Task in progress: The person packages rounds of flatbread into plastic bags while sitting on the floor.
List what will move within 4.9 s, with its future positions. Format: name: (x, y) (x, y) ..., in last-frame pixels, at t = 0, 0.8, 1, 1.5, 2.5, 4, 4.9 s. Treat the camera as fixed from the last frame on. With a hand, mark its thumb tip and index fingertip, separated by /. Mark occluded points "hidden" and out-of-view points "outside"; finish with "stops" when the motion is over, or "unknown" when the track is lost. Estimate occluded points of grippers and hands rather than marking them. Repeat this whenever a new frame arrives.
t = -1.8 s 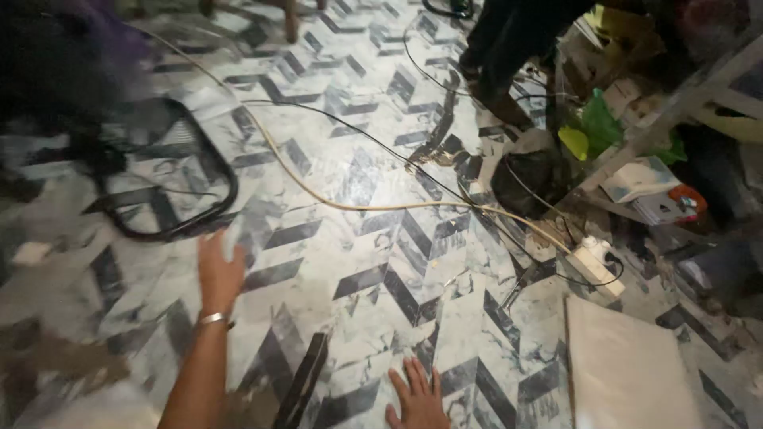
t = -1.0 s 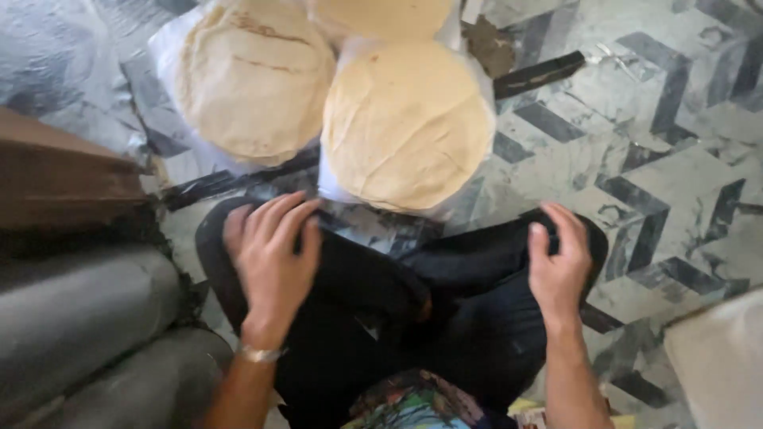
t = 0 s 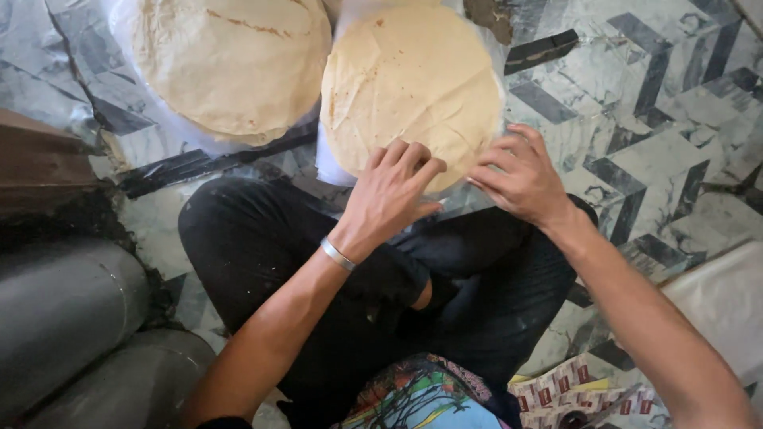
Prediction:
left hand: (437, 208)/(441, 171) (407, 187)/(436, 150) (384, 188)/(414, 142) (343, 159)/(362, 113) (446, 165)/(440, 159) (436, 181)/(442, 163) (432, 179)/(436, 158)
right hand: (472, 182)/(473, 173) (469, 150)/(466, 147) (470, 136)/(475, 134) (469, 166)/(467, 159) (454, 186)/(460, 167) (472, 186)/(480, 178) (467, 190)/(472, 177)

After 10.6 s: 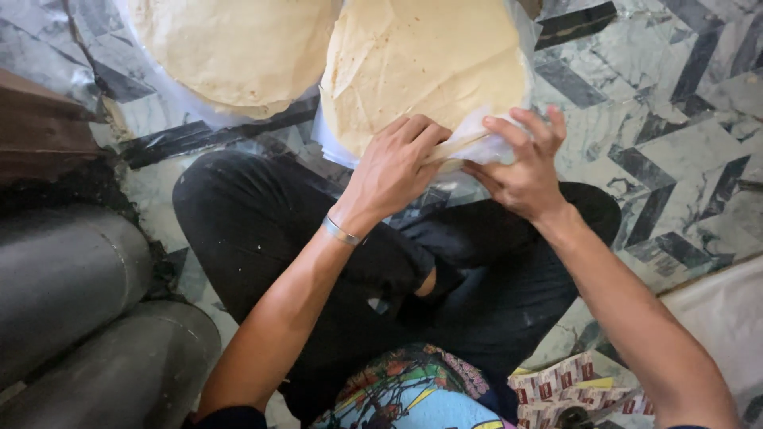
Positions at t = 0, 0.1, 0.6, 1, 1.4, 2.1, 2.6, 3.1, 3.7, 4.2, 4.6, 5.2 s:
stack of flatbreads with plastic sheets: (426, 74) (424, 74) (428, 76) (435, 76) (435, 73) (435, 74) (437, 73) (435, 74) (434, 74) (470, 54) (585, 70) outside
left hand: (437, 166)/(445, 137) (434, 166)/(444, 138) (436, 169)/(447, 141) (442, 170)/(452, 144) (441, 169)/(451, 141) (441, 171)/(452, 143) (441, 173)/(454, 143) (439, 174)/(453, 142) (438, 173)/(450, 144) (434, 162)/(460, 131) (459, 161)/(508, 117) (443, 181)/(454, 151)
right hand: (468, 168)/(480, 157) (470, 169)/(484, 155) (462, 173)/(477, 165) (460, 174)/(481, 157) (460, 168)/(487, 161) (460, 172)/(476, 154) (463, 172)/(479, 157) (471, 172)/(477, 154) (471, 170)/(481, 154) (487, 168)/(504, 154) (601, 80)/(523, 67) outside

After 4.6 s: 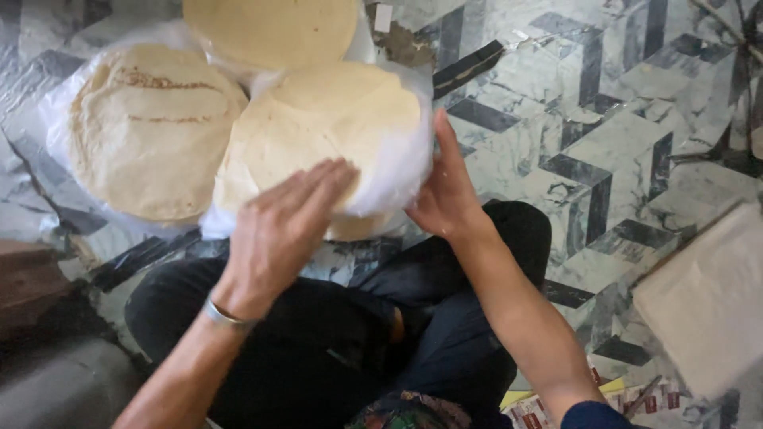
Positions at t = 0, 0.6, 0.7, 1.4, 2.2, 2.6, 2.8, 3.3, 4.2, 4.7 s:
stack of flatbreads with plastic sheets: (324, 143) (503, 35) (576, 6) (586, 88) (529, 90) stops
stack of flatbreads with plastic sheets: hidden (342, 148) (342, 148) (342, 148) (259, 147) (246, 150) (251, 150) (263, 146) stops
left hand: (328, 214)/(351, 169) (344, 228)/(339, 201) (347, 228)/(344, 202) (347, 229)/(347, 207) (337, 216)/(332, 195) (335, 212)/(327, 197) (330, 200)/(326, 194) (332, 199)/(325, 196) (330, 206)/(324, 198) (328, 199)/(320, 199)
right hand: (440, 112)/(381, 116) (576, 22)/(562, 4) (637, 19)/outside (573, 123)/(555, 120) (368, 187)/(369, 177) (368, 196)/(370, 189) (359, 198)/(367, 173) (364, 202)/(379, 182) (359, 209)/(368, 182) (374, 205)/(381, 199)

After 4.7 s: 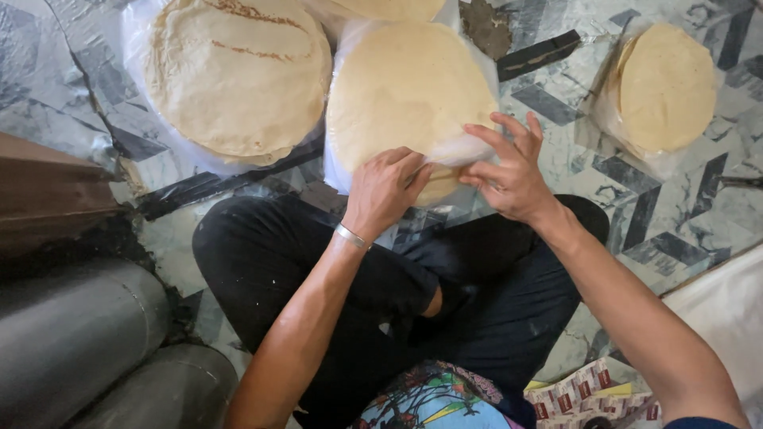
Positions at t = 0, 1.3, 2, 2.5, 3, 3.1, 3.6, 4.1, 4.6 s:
left hand: (432, 170)/(421, 169) (437, 187)/(423, 170) (428, 198)/(428, 165) (414, 191)/(423, 165) (432, 182)/(418, 165) (430, 190)/(420, 165) (431, 193)/(422, 164) (430, 179)/(417, 163) (427, 185)/(417, 166)
right hand: (464, 184)/(472, 179) (459, 178)/(475, 162) (467, 169)/(474, 163) (465, 166)/(475, 159) (465, 185)/(475, 173) (466, 171)/(475, 163) (470, 165)/(481, 161) (465, 194)/(468, 181) (454, 193)/(456, 185)

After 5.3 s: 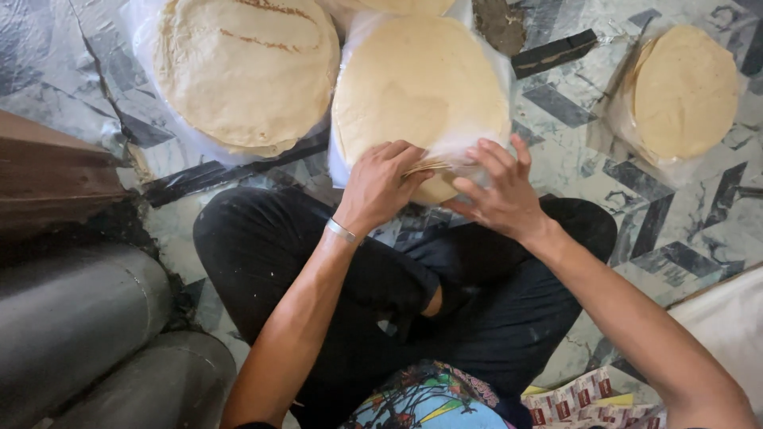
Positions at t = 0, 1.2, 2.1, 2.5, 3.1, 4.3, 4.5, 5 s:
left hand: (432, 176)/(423, 159) (427, 184)/(421, 156) (428, 191)/(422, 156) (428, 185)/(422, 158) (423, 193)/(424, 153) (429, 196)/(423, 153) (426, 190)/(423, 154) (420, 191)/(423, 152)
right hand: (446, 201)/(460, 182) (443, 198)/(453, 180) (463, 186)/(472, 177) (450, 190)/(450, 180) (462, 177)/(472, 177) (454, 181)/(467, 178) (449, 192)/(454, 185) (452, 196)/(465, 186)

